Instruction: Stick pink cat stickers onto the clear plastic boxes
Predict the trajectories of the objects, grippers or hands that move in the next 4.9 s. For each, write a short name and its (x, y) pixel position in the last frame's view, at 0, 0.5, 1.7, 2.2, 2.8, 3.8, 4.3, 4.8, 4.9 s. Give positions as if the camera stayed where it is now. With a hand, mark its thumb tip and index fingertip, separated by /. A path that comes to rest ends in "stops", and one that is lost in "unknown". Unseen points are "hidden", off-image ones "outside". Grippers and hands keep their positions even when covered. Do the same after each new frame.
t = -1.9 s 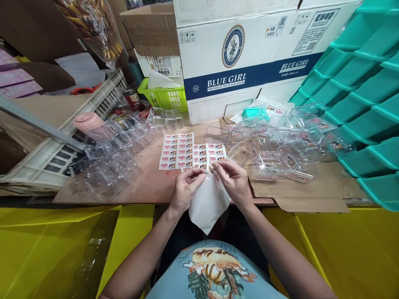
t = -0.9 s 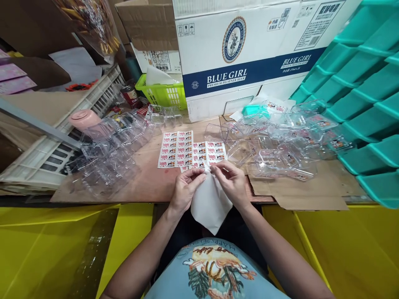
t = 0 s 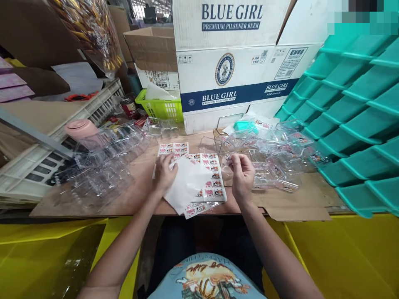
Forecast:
white sticker backing sheet: (186, 183) (175, 178) stops
pink cat sticker: (228, 159) (198, 168) hidden (167, 146) (206, 176) (199, 184) stops
clear plastic box: hidden hidden (88, 180) (79, 185) (187, 182) (195, 180) stops
left hand: (184, 165)/(183, 159) (187, 167)/(198, 164) (113, 191)/(110, 177) (118, 190)/(115, 179) (194, 186)/(194, 178) (203, 189)/(204, 182) (201, 191)/(202, 181) (193, 180)/(199, 178) (194, 181)/(200, 178)
right hand: (234, 158)/(230, 162) (203, 185)/(204, 168) (126, 170)/(137, 151) (152, 168)/(169, 145) (217, 200)/(211, 182) (212, 202)/(205, 190) (210, 200)/(205, 190) (206, 198)/(204, 190) (204, 198)/(203, 188)

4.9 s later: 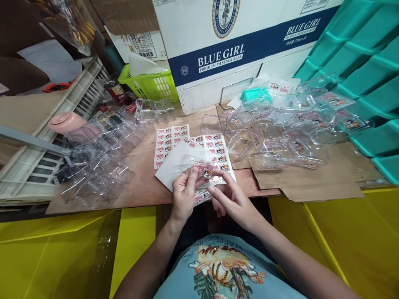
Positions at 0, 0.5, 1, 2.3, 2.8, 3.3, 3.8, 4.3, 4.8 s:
white sticker backing sheet: (177, 164) (177, 164) (177, 164) (206, 192) (201, 190) (188, 176) (181, 163) stops
pink cat sticker: (205, 173) (202, 172) (213, 169) hidden hidden hidden hidden hidden hidden
pink cat sticker: hidden hidden hidden (196, 153) (195, 157) (214, 137) (189, 153) hidden hidden
clear plastic box: (199, 170) (197, 168) (210, 161) (311, 88) stops
left hand: (197, 169)/(204, 164) (200, 170)/(205, 165) (204, 165)/(213, 163) (193, 162)/(191, 160) (196, 164)/(198, 160) (182, 153)/(182, 150) (178, 144)/(187, 144) (124, 180)/(103, 165) (112, 189)/(103, 178)
right hand: (210, 188)/(209, 175) (212, 193)/(207, 166) (223, 181)/(230, 146) (206, 152)/(206, 155) (197, 158)/(199, 161) (221, 133)/(220, 139) (206, 155)/(205, 151) (173, 165)/(179, 134) (119, 170)/(120, 144)

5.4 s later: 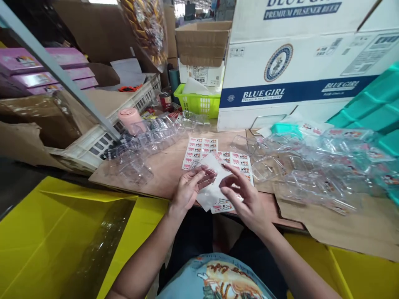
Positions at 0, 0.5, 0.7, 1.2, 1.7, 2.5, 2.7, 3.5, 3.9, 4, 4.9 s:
pink cat sticker: hidden (227, 185) (227, 184) (225, 183) (224, 183) (225, 181) (224, 180) (221, 176) (225, 179) (229, 182) hidden
clear plastic box: (203, 175) (221, 181) (221, 181) (220, 181) (220, 181) (222, 178) (222, 178) (220, 176) (224, 178) (231, 178) hidden
bunch of clear plastic boxes: hidden hidden hidden hidden hidden (321, 190) (321, 190) (321, 190) (321, 190) (321, 190) (331, 190)
left hand: (205, 172)/(208, 167) (232, 189)/(227, 176) (232, 189)/(227, 177) (229, 189)/(226, 177) (227, 188)/(226, 176) (221, 179)/(224, 177) (221, 177)/(226, 177) (220, 173)/(223, 174) (220, 172)/(226, 173) (222, 173)/(228, 176) (296, 195)/(303, 176)
right hand: (223, 189)/(224, 165) (245, 199)/(232, 185) (244, 197)/(231, 185) (240, 194)/(228, 184) (238, 192)/(228, 184) (226, 195)/(229, 178) (226, 197)/(234, 176) (238, 206)/(233, 179) (235, 185)/(235, 166) (229, 188)/(233, 167) (366, 228)/(358, 204)

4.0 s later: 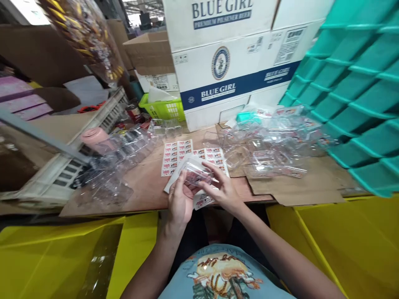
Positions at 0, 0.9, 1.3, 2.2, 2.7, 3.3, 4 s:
bunch of clear plastic boxes: (274, 163) (281, 160) (288, 158) outside (340, 289) hidden hidden
bunch of clear plastic boxes: hidden hidden hidden hidden hidden (320, 152) (276, 141)
left hand: (185, 171)/(194, 172) (260, 172)/(261, 154) (262, 165)/(257, 155) outside unknown
right hand: (198, 183)/(200, 163) (307, 183)/(301, 165) (321, 169)/(313, 153) outside (335, 291)/(327, 283) (377, 244)/(365, 239) (282, 154)/(282, 146)

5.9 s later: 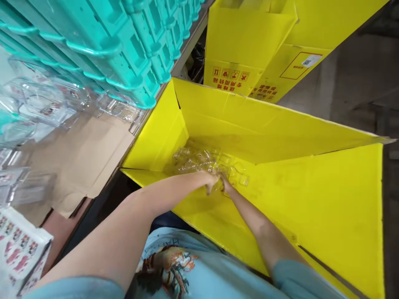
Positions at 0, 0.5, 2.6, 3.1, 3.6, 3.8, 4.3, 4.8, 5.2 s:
bunch of clear plastic boxes: (22, 184) (22, 184) (224, 182) hidden hidden hidden hidden hidden hidden
bunch of clear plastic boxes: hidden hidden hidden (92, 111) (92, 108) (106, 123) (95, 116) (193, 148) (190, 154)
left hand: (215, 200)/(221, 178) (176, 181)/(185, 163) unknown

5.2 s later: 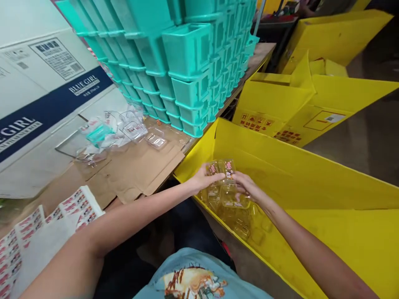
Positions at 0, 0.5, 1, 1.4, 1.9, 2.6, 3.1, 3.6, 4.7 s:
bunch of clear plastic boxes: (223, 176) (234, 208) hidden hidden hidden hidden hidden hidden hidden
bunch of clear plastic boxes: (142, 133) (142, 133) (142, 133) (134, 129) (152, 134) (223, 201) hidden hidden hidden
clear plastic box: hidden hidden hidden hidden hidden hidden hidden (112, 141) (178, 149)
clear plastic box: hidden hidden hidden hidden hidden (129, 119) (129, 119) (128, 121) (236, 169)
left hand: (221, 174)/(218, 166) (244, 209)/(242, 206) (189, 166)/(196, 159) (132, 133)/(132, 120) (143, 127)/(143, 121) (233, 192)/(229, 189) (121, 130)/(124, 123) (106, 128)/(106, 121) (177, 175)/(174, 162)

